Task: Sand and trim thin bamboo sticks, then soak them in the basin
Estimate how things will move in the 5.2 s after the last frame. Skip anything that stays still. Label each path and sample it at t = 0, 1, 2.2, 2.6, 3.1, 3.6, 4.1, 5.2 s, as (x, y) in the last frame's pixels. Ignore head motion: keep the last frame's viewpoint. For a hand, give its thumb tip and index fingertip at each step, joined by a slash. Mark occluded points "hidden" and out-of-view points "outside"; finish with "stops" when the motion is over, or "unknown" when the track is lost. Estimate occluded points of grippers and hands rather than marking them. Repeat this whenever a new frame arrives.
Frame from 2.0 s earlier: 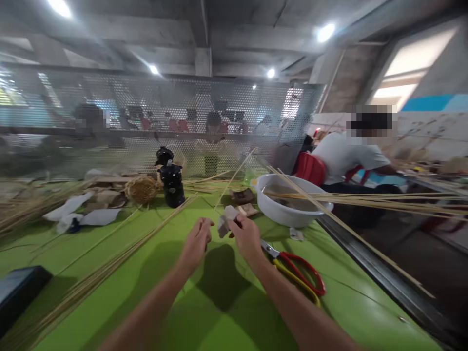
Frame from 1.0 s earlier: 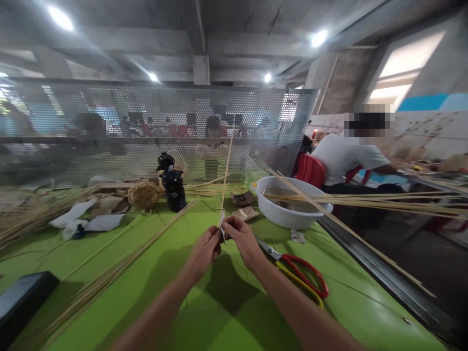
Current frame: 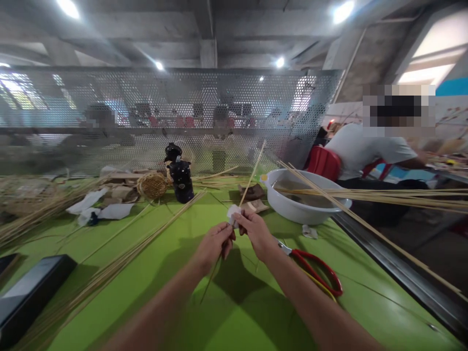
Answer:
thin bamboo stick: (239, 207) (241, 214) (240, 211) (240, 214) (239, 210) (240, 210) (238, 212) (233, 223)
white piece of sandpaper: (234, 214) (244, 208) (240, 211) stops

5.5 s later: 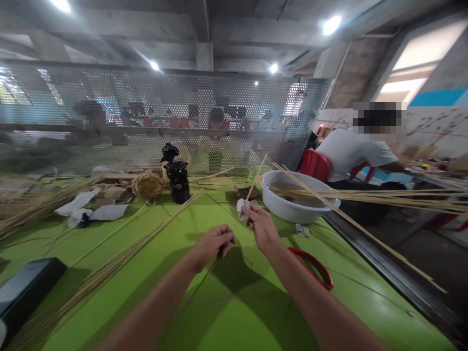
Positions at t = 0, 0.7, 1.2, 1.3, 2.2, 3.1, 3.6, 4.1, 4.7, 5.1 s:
thin bamboo stick: (233, 229) (230, 234) (226, 236) (228, 235) (229, 236) (228, 229) (221, 237) (224, 238) (229, 248) (224, 251)
white piece of sandpaper: (243, 208) (239, 213) (231, 221) (235, 217) (238, 214) (267, 198) (233, 216) (234, 216) (242, 210) (241, 212)
right hand: (242, 208)/(242, 213) (236, 218)/(237, 223) (230, 223)/(235, 233) (235, 218)/(238, 227) (238, 215)/(239, 223) (266, 197)/(262, 200) (236, 216)/(237, 228) (235, 218)/(236, 228) (240, 213)/(240, 221) (240, 214)/(242, 223)

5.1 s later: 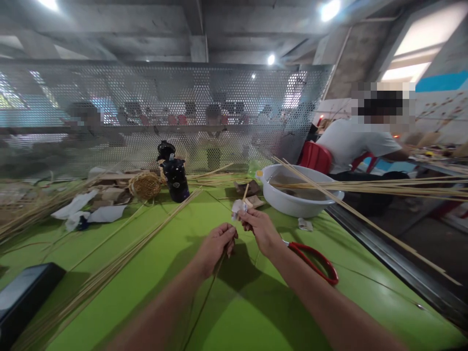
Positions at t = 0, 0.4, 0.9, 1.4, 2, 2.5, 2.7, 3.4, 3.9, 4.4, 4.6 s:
thin bamboo stick: (224, 250) (231, 253) (219, 255) (217, 254) (213, 257) (213, 258) (214, 257) (216, 261) (215, 259) (213, 259) (213, 255)
white piece of sandpaper: (240, 209) (237, 212) (235, 215) (238, 210) (231, 216) (232, 214) (232, 214) (243, 206) (237, 211) (238, 210) (233, 214)
right hand: (239, 212)/(242, 221) (239, 212)/(240, 221) (235, 217)/(238, 226) (235, 215)/(237, 224) (232, 218)/(234, 229) (232, 217)/(234, 230) (232, 217)/(235, 231) (240, 211)/(242, 222) (236, 215)/(238, 226) (236, 215)/(236, 224) (232, 220)/(232, 229)

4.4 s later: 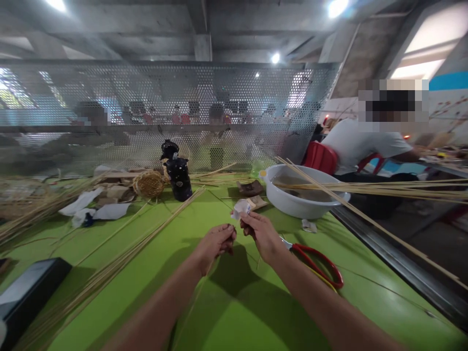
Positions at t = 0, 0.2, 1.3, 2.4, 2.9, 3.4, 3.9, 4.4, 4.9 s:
thin bamboo stick: (216, 258) (216, 255) (228, 244) (228, 241) (231, 235) (232, 231) stops

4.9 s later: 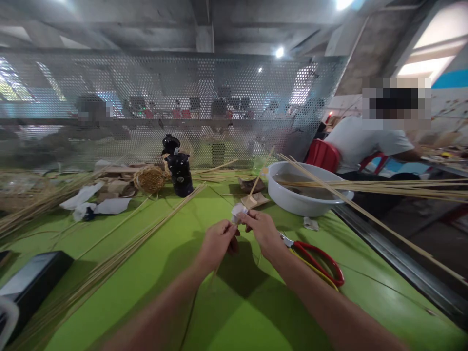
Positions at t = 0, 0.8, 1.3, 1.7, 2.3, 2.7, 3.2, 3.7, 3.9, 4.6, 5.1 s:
left hand: (238, 226)/(237, 236) (238, 224)/(237, 236) (239, 223)/(237, 236) (238, 224)/(237, 236) (235, 228)/(236, 233) (234, 225)/(232, 237) (234, 227)/(234, 235) (231, 227)/(232, 232) (231, 229)/(231, 233) (228, 229)/(232, 229) (229, 229)/(232, 229)

